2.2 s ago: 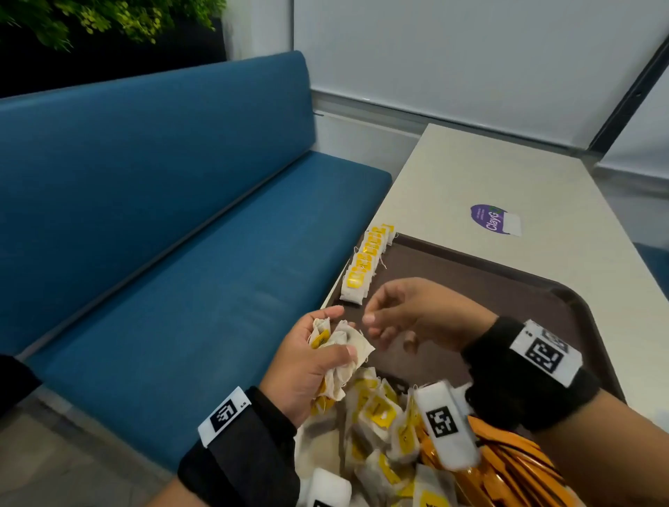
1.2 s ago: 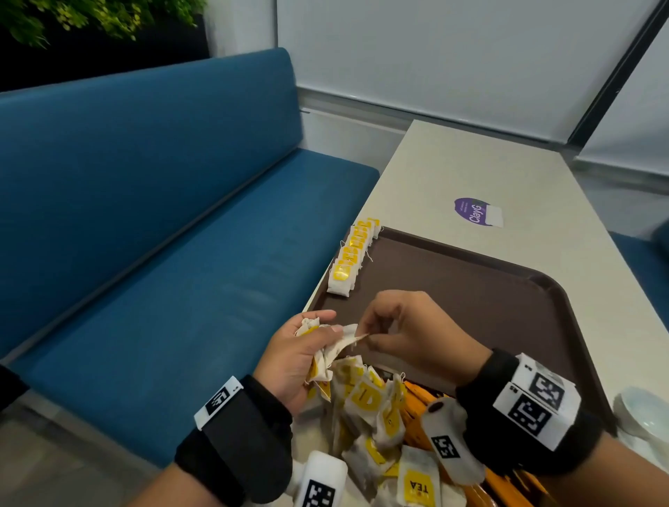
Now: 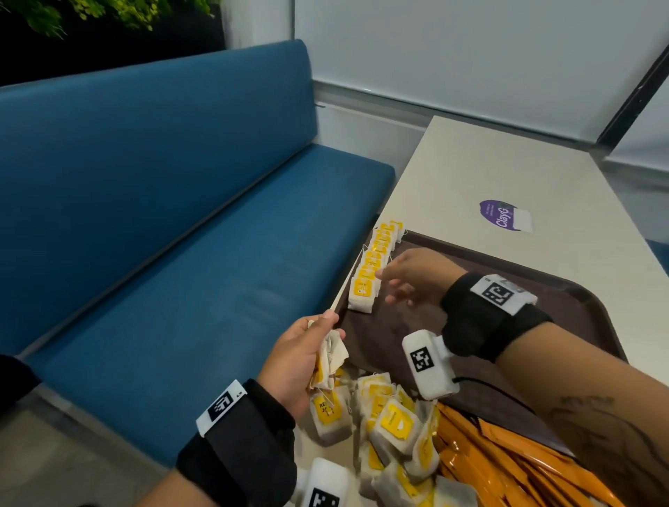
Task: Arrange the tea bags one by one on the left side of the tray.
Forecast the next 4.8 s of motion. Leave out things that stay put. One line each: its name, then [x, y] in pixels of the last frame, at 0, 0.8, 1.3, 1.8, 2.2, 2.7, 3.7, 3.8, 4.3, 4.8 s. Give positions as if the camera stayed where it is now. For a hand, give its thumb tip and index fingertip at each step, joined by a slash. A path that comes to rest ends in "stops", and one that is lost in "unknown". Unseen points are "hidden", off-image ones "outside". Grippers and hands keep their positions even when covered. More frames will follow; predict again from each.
small bunch of tea bags: [329, 359] [385, 406] [391, 402] [401, 398] [420, 405] [412, 380] [319, 359] [317, 358] [325, 359] [345, 359]
yellow-tagged tea bag: hidden [395, 403] [408, 391] [424, 396] [433, 380] [460, 334] [363, 316] [362, 309] [356, 302] [356, 302]
yellow-tagged tea bag: hidden hidden hidden hidden hidden hidden [339, 353] [337, 352] [346, 354] [382, 357]
left hand: [332, 308]/[342, 315] [395, 356]/[405, 344] [399, 355]/[415, 357] [412, 363]/[418, 357] [413, 348]/[440, 362] [434, 381]/[424, 350] [331, 348]/[329, 330] [328, 347]/[326, 330] [338, 350]/[334, 330] [372, 348]/[367, 328]
right hand: [375, 275]/[383, 274] [402, 410]/[411, 397] [418, 385]/[423, 387] [418, 379]/[429, 384] [427, 364]/[433, 369] [469, 319]/[470, 328] [365, 304]/[359, 302] [368, 295]/[361, 294] [368, 279]/[365, 271] [391, 352]/[395, 350]

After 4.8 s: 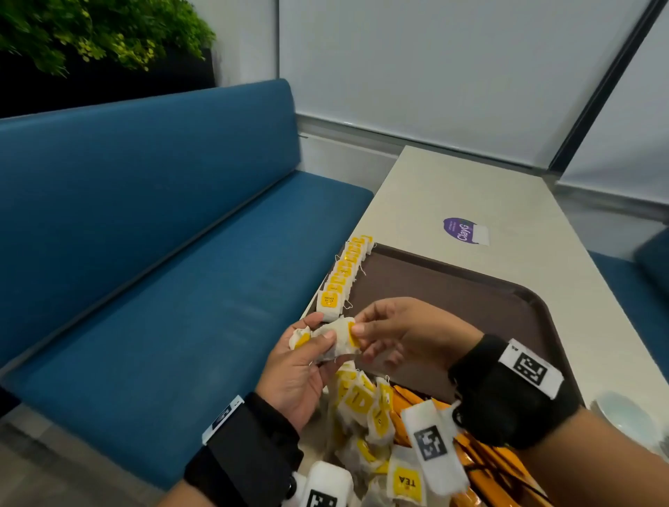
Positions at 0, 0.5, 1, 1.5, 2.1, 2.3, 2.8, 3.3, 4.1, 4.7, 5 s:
small bunch of tea bags: [311, 342] [299, 347] [276, 341] [274, 335] [274, 337] [277, 333] [310, 334] [316, 342] hidden hidden hidden
yellow-tagged tea bag: [341, 337] [330, 329] [331, 309] [326, 309] [322, 309] [326, 306] [328, 304] [328, 304] hidden hidden hidden
yellow-tagged tea bag: hidden hidden [294, 337] [291, 332] [291, 335] [297, 332] [341, 328] [348, 343] [323, 314] stops
yellow-tagged tea bag: hidden hidden hidden hidden hidden hidden [305, 333] [313, 342] [287, 345] [308, 342] [345, 368]
left hand: [334, 332]/[330, 315] [324, 338]/[313, 320] [300, 342]/[289, 316] [298, 336]/[285, 311] [295, 334]/[286, 310] [297, 331]/[289, 307] [337, 332]/[333, 312] [342, 340]/[340, 328] [295, 336]/[310, 320] [304, 337]/[340, 324] [344, 368]/[362, 353]
right hand: [348, 332]/[352, 331] [331, 321]/[338, 322] [333, 303]/[338, 299] [328, 299]/[335, 283] [332, 325]/[315, 324] [338, 316]/[321, 308] [346, 335]/[355, 331] [358, 344]/[350, 332] [329, 311]/[330, 306] [343, 308]/[338, 298] [347, 377]/[330, 366]

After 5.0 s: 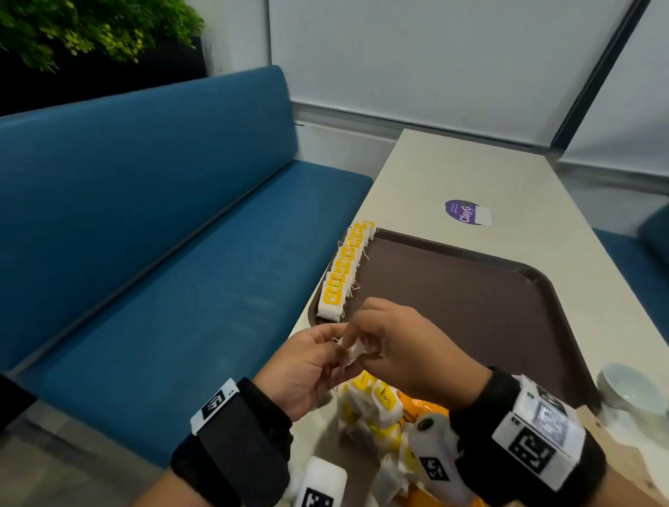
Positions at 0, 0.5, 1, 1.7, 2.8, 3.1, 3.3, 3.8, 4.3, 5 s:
yellow-tagged tea bag: [353, 350] [353, 351] [343, 301] [329, 300] stops
large bunch of tea bags: [369, 408] [369, 408] [369, 408] [369, 408] [369, 408] [367, 386] [372, 384] [366, 386] stops
left hand: [352, 350]/[369, 335] [355, 347]/[360, 332] [300, 327]/[297, 312] [308, 337]/[307, 321] [344, 394]/[313, 325] [390, 424]/[349, 336] [397, 404]/[361, 347] [357, 386]/[349, 351] [369, 418]/[347, 351] [358, 398]/[369, 365]
right hand: [356, 359]/[338, 349] [358, 358]/[362, 356] [342, 292]/[347, 291] [338, 294]/[337, 292] [398, 362]/[404, 338] [421, 473]/[404, 390] [420, 470]/[399, 397] [414, 460]/[398, 394] [403, 453]/[395, 393] [407, 446]/[398, 390]

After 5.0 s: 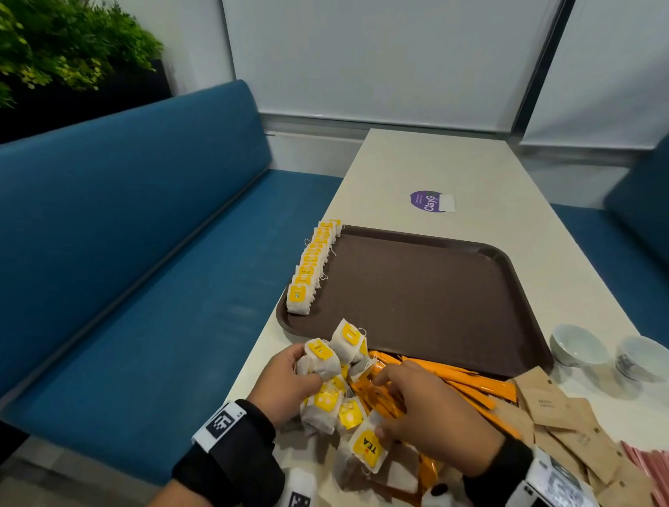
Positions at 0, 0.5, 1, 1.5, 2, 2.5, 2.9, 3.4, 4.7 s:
large bunch of tea bags: [331, 371] [323, 353] [371, 345] [367, 347] [366, 365] [303, 351] [268, 349] [280, 349] [299, 304]
yellow-tagged tea bag: [321, 355] [314, 313] [354, 316] [353, 325] [352, 329] [317, 279] [296, 300] [298, 295] [298, 295]
yellow-tagged tea bag: hidden hidden hidden hidden hidden [291, 337] [258, 338] [270, 330] [289, 294]
left hand: [322, 384]/[333, 352] [326, 349]/[330, 321] [374, 341]/[389, 310] [395, 341]/[404, 329] [388, 367]/[389, 341] [318, 350]/[319, 328] [283, 352]/[287, 333] [297, 342]/[297, 324] [316, 302]/[318, 285]
right hand: [368, 422]/[360, 372] [383, 352]/[385, 343] [362, 341]/[370, 313] [368, 339]/[374, 318] [341, 319]/[349, 323] [318, 273]/[323, 275] [299, 294]/[299, 292] [313, 278]/[318, 274] [367, 229]/[368, 230]

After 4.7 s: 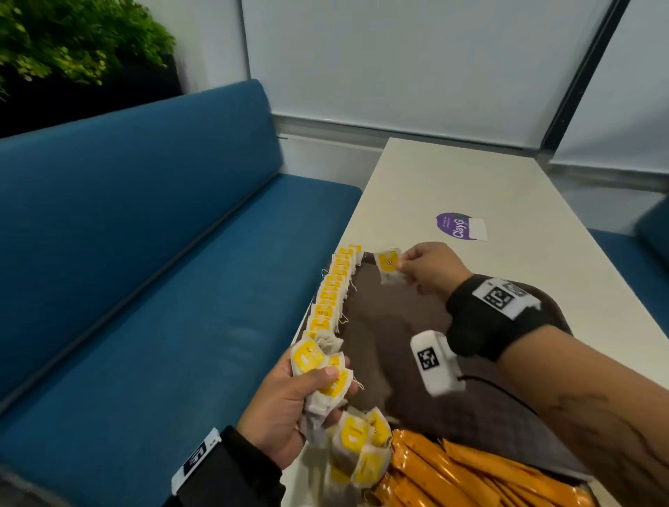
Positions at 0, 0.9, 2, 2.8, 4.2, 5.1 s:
large bunch of tea bags: [322, 378] [324, 381] [342, 407] [358, 432] [319, 410] [363, 446]
yellow-tagged tea bag: [389, 264] [367, 256] [368, 259] [368, 259] hidden hidden
yellow-tagged tea bag: [327, 342] [335, 347] [351, 358] [390, 372] [366, 258] [364, 256]
yellow-tagged tea bag: [307, 356] [311, 356] [330, 379] [348, 405] [307, 385] [362, 395]
left hand: [343, 371]/[343, 345] [346, 394]/[350, 350] [357, 410]/[358, 356] [371, 419]/[386, 378] [331, 414]/[330, 365] [381, 435]/[375, 383]
right hand: [399, 267]/[401, 269] [379, 255]/[378, 253] [351, 350]/[352, 341] [395, 384]/[400, 375] [374, 246]/[374, 243] [368, 391]/[373, 385]

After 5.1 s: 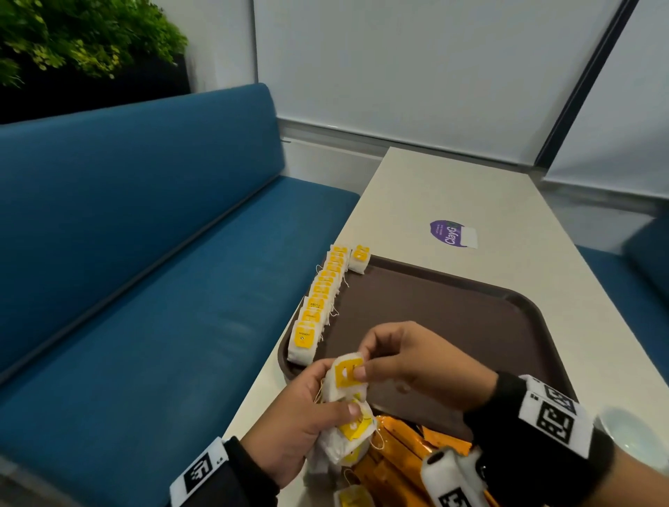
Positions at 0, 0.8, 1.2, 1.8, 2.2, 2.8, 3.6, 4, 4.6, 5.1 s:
large bunch of tea bags: [346, 426] [295, 391] [296, 395] [328, 397] [336, 394] [290, 387] [293, 395] [332, 403] [357, 438] [336, 423]
yellow-tagged tea bag: [347, 375] [357, 269] [356, 260] [356, 260] [356, 260] [356, 260] hidden hidden hidden hidden
yellow-tagged tea bag: [351, 431] [303, 398] [305, 404] [337, 408] [352, 405] [369, 262] [358, 265] stops
yellow-tagged tea bag: hidden hidden hidden hidden hidden hidden hidden [345, 399] [387, 407] [369, 385]
left hand: [363, 417]/[361, 369] [309, 398]/[313, 358] [311, 396]/[311, 361] [345, 411]/[343, 348] [342, 369]/[345, 345] [303, 369]/[307, 343] [306, 392]/[311, 354] [348, 411]/[344, 353] [379, 427]/[386, 391] [354, 412]/[358, 385]
right hand: [353, 374]/[358, 368] [363, 265]/[361, 264] [363, 259]/[362, 250] [339, 353]/[351, 349] [350, 407]/[365, 402] [376, 261]/[380, 261] [365, 262]/[367, 263] [354, 347]/[358, 346] [399, 401]/[406, 406] [374, 377]/[382, 387]

